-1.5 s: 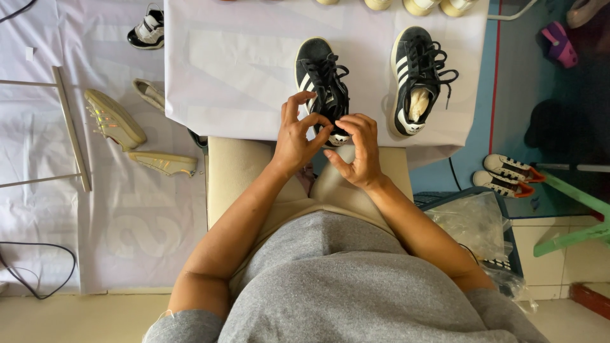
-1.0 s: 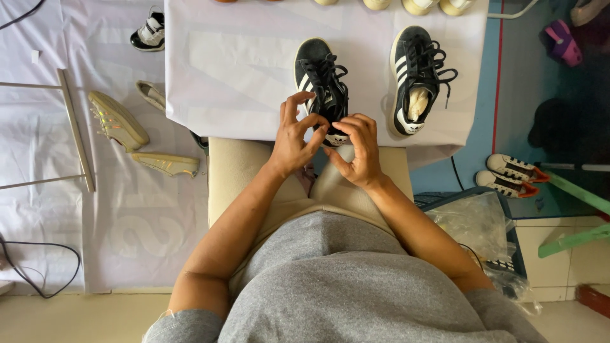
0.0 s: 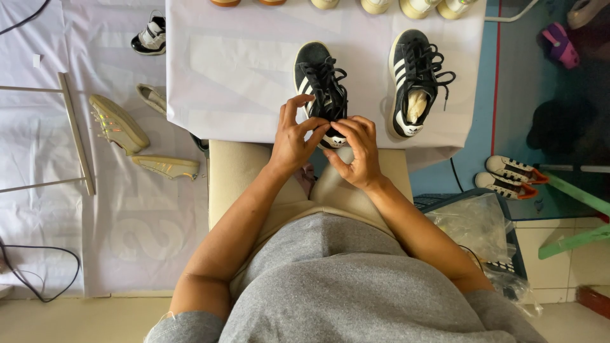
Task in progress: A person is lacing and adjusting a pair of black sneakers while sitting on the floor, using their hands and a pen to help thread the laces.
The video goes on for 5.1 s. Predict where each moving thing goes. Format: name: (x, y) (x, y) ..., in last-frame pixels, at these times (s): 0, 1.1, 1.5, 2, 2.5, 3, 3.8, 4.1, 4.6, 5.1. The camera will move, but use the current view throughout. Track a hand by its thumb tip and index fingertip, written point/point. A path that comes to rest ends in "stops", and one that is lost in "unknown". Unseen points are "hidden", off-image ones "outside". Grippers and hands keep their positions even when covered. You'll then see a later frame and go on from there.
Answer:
black sneaker with white stripes: (320, 91) (320, 91) (316, 92) (309, 100) (300, 103) (288, 96) (246, 106) (261, 126) (299, 140) (334, 121)
left hand: (328, 125)/(326, 125) (326, 127)/(316, 123) (327, 129)/(319, 127) (326, 133)/(324, 131) (321, 135)/(320, 134) (317, 154)/(325, 141) (308, 148)/(316, 132) (299, 143)/(310, 112) (308, 112)/(317, 103) (281, 150)/(286, 141)
right hand: (323, 150)/(331, 124) (322, 151)/(330, 125) (322, 151)/(330, 128) (325, 156)/(332, 135) (326, 154)/(332, 137) (331, 154)/(334, 142) (288, 175)/(291, 160) (301, 189)/(310, 175) (326, 188)/(337, 193) (351, 180)/(359, 169)

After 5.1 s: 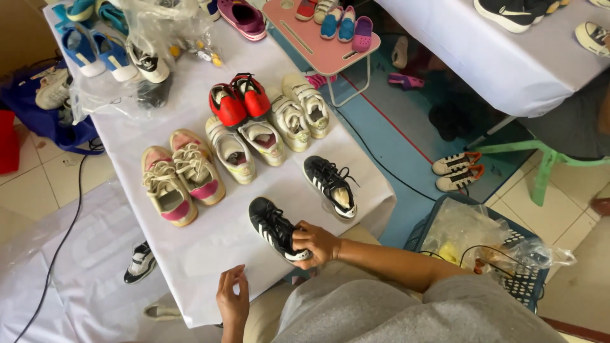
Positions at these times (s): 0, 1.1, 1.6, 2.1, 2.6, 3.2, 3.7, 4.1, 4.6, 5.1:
black sneaker with white stripes: (275, 228) (258, 230) stops
left hand: (244, 277)/(243, 268) (240, 257)/(241, 254) (230, 257)/(233, 254) (230, 255)/(233, 254) (233, 256)/(236, 254) (225, 258)/(229, 257) (245, 270)/(245, 275) (323, 306)/(309, 276) (317, 293)/(311, 281) (290, 286)/(287, 293)
right hand: (296, 262)/(295, 251) (362, 206)/(371, 192) (351, 207)/(359, 193) (351, 207)/(359, 194) (354, 206)/(360, 193) (345, 206)/(350, 191) (339, 224)/(338, 200) (335, 250)/(344, 246) (334, 261)/(338, 258) (326, 280)/(330, 274)

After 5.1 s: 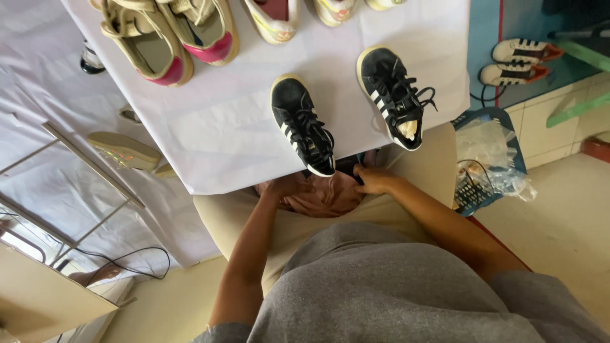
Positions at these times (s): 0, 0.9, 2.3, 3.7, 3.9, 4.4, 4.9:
black stool: (345, 170) hidden (332, 200) (339, 193) (347, 192) (343, 183) (343, 183)
left hand: (314, 184)/(302, 177) (327, 218)/(310, 201) (320, 225)/(311, 197) (323, 200)/(302, 177) (308, 196)/(290, 179) (263, 142)/(259, 143) (278, 149)/(272, 145)
right hand: (354, 187)/(357, 175) (317, 195)/(322, 198) (337, 191)/(347, 185) (343, 188)/(342, 167) (341, 183)/(339, 164) (353, 168)/(352, 152) (380, 200)/(377, 186)

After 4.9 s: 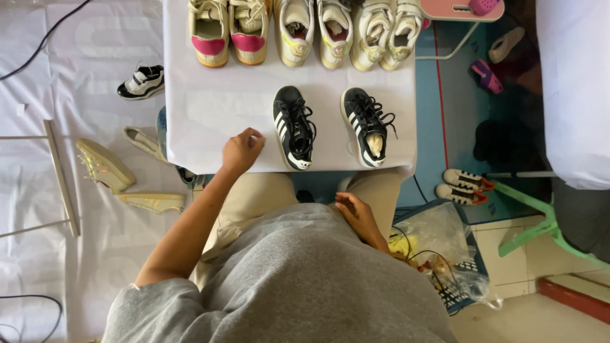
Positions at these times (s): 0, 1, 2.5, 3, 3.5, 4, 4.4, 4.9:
black sneaker with white stripes: (294, 127) (304, 134) (313, 137) (313, 139) (313, 138) (313, 138) (313, 145) (310, 145)
left hand: (262, 141)/(258, 139) (290, 160)/(299, 124) (299, 141)/(297, 135) (275, 106)/(274, 106) (304, 146)/(306, 135) (297, 132)/(288, 124) (260, 105)/(253, 103) (250, 101)/(234, 80)
right hand: (337, 206)/(336, 195) (301, 182)/(304, 169) (297, 184)/(309, 177) (298, 183)/(310, 176) (298, 183)/(310, 175) (297, 186)/(309, 176) (295, 191)/(307, 182) (314, 169)/(325, 148)

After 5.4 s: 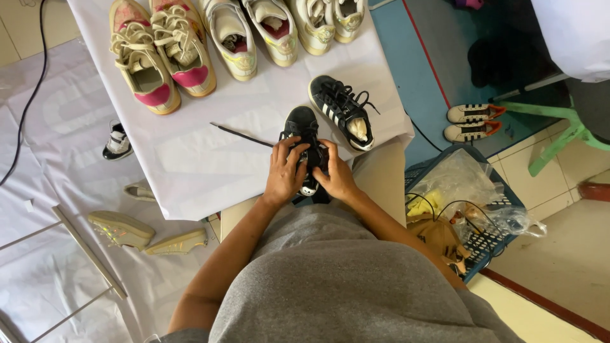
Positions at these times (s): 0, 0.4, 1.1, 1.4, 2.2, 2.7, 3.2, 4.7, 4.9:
left hand: (305, 162)/(309, 145) (306, 148)/(304, 138) (305, 150)/(302, 141) (302, 141)/(296, 139) (309, 156)/(302, 138) (309, 155)/(303, 138) (300, 144)/(296, 144) (284, 145)/(280, 141) (295, 149)/(288, 146)
right hand: (315, 170)/(321, 141) (317, 165)/(321, 136) (318, 164)/(319, 136) (316, 163)/(317, 136) (334, 150)/(332, 150) (325, 158)/(327, 150) (316, 164)/(323, 164) (313, 163)/(318, 153) (314, 162)/(318, 153)

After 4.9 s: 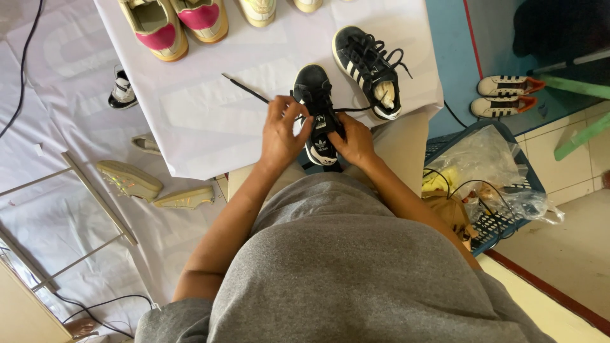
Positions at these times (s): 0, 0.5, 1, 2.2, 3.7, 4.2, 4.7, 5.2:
left hand: (311, 118)/(304, 115) (319, 129)/(304, 118) (320, 129)/(305, 119) (309, 122)/(304, 119) (315, 128)/(306, 123) stops
right hand: (329, 134)/(334, 124) (330, 136)/(334, 125) (329, 136)/(334, 126) (330, 136)/(334, 125) (321, 128)/(320, 113) (321, 128)/(324, 119) stops

